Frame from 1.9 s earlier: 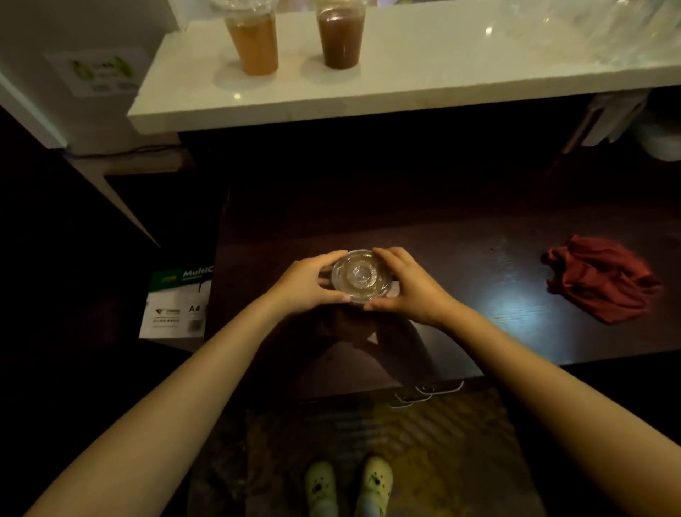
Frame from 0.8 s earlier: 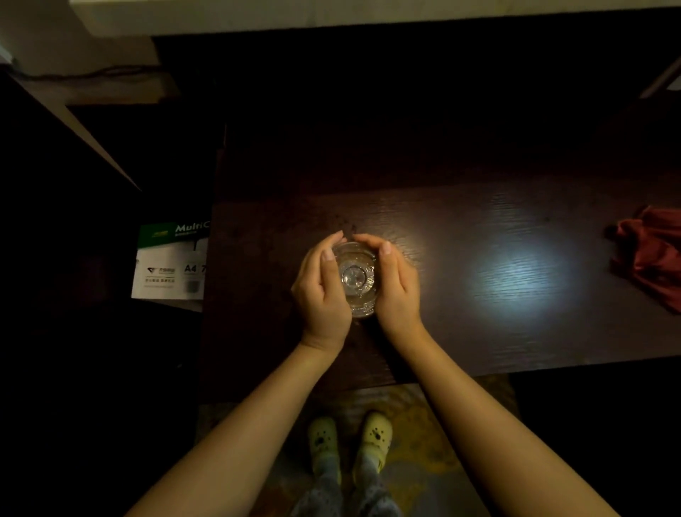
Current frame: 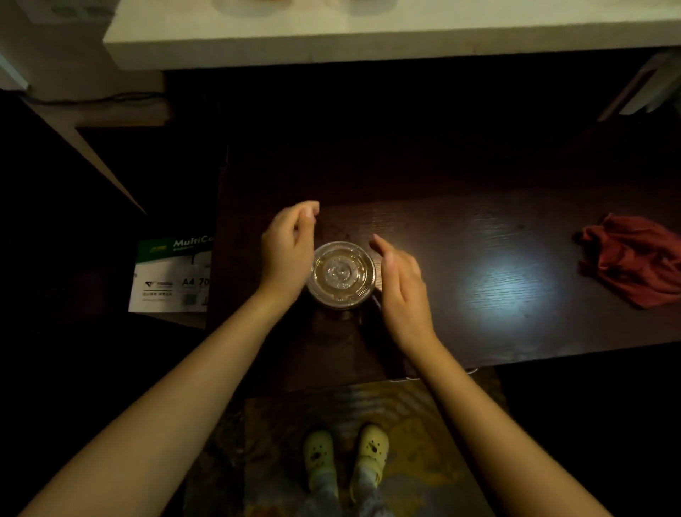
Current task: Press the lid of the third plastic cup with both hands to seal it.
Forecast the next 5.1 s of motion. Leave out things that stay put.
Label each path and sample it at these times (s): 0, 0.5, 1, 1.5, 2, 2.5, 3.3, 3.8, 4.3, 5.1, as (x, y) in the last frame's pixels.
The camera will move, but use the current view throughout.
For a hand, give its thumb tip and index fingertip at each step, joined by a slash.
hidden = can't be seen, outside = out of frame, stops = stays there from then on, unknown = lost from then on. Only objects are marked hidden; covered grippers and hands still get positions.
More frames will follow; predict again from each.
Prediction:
lidded plastic cup of brown drink: (342, 276) (345, 274) (348, 271) (341, 278) hidden hidden (355, 271) (348, 285) (341, 288) (339, 275)
left hand: (306, 211)/(314, 204) (321, 245)/(335, 238) (337, 233)/(352, 232) (322, 236)/(329, 224) (338, 259)/(331, 230) (339, 256)/(333, 227) (370, 270)/(351, 246) (361, 262)/(359, 239) (352, 274)/(349, 244) (358, 272)/(343, 239)
right hand: (387, 254)/(372, 237) (360, 241)/(337, 237) (365, 255)/(360, 236) (363, 269)/(365, 236) (345, 261)/(336, 232) (349, 256)/(340, 231) (337, 311)/(336, 273) (322, 312)/(333, 264) (323, 317)/(337, 270) (317, 310)/(333, 270)

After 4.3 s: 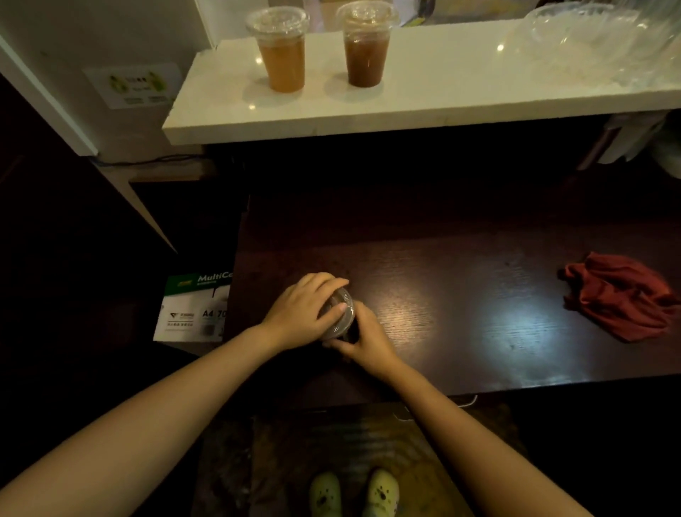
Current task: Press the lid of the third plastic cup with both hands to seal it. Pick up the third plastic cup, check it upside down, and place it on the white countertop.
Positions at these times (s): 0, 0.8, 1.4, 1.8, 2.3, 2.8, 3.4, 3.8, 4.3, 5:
lidded plastic cup of brown drink: (337, 316) (336, 304) (337, 308) (334, 305) (333, 309) (336, 283) (349, 118) (331, 36) (296, 31) (295, 85)
left hand: (345, 302)/(345, 277) (352, 301)/(340, 273) (354, 312)/(354, 285) (349, 304)/(337, 275) (348, 317)/(349, 291) (353, 297)/(333, 249) (385, 75)/(402, 10) outside outside (282, 66)/(284, 4)
right hand: (322, 342)/(336, 300) (317, 335)/(332, 301) (317, 333)/(326, 299) (314, 339)/(328, 300) (315, 335)/(323, 296) (310, 319)/(329, 277) (385, 111)/(314, 128) (345, 58)/(345, 34) (359, 40)/(306, 61) (329, 41)/(297, 80)

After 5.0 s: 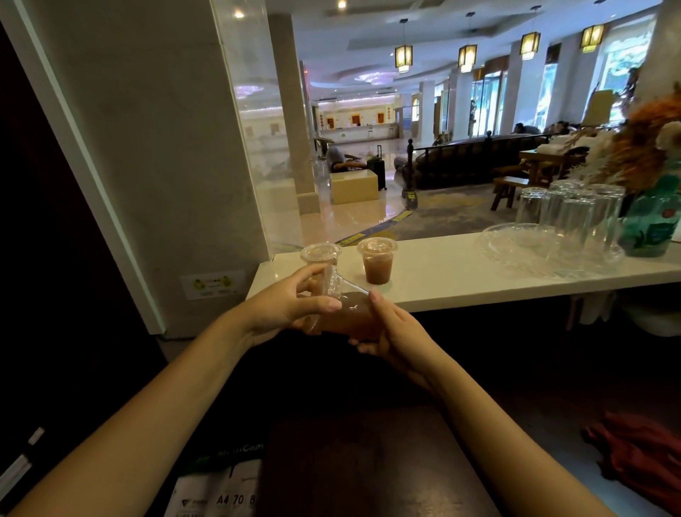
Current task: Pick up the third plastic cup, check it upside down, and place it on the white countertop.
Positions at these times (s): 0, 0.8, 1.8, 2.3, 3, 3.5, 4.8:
lidded plastic cup of brown drink: (346, 309) (342, 333) (359, 353) (351, 331) (328, 302) (326, 277) (383, 202)
left hand: (343, 307)/(339, 268) (346, 295)/(336, 288) (361, 314)/(359, 330) (316, 326)/(359, 351) (308, 330)/(340, 306) (302, 301)/(349, 278) (425, 160)/(384, 171)
right hand: (367, 291)/(343, 301) (359, 320)/(348, 316) (373, 334)/(353, 354) (337, 308)/(346, 299) (315, 289)/(301, 256) (317, 261)/(300, 227) (364, 213)/(378, 194)

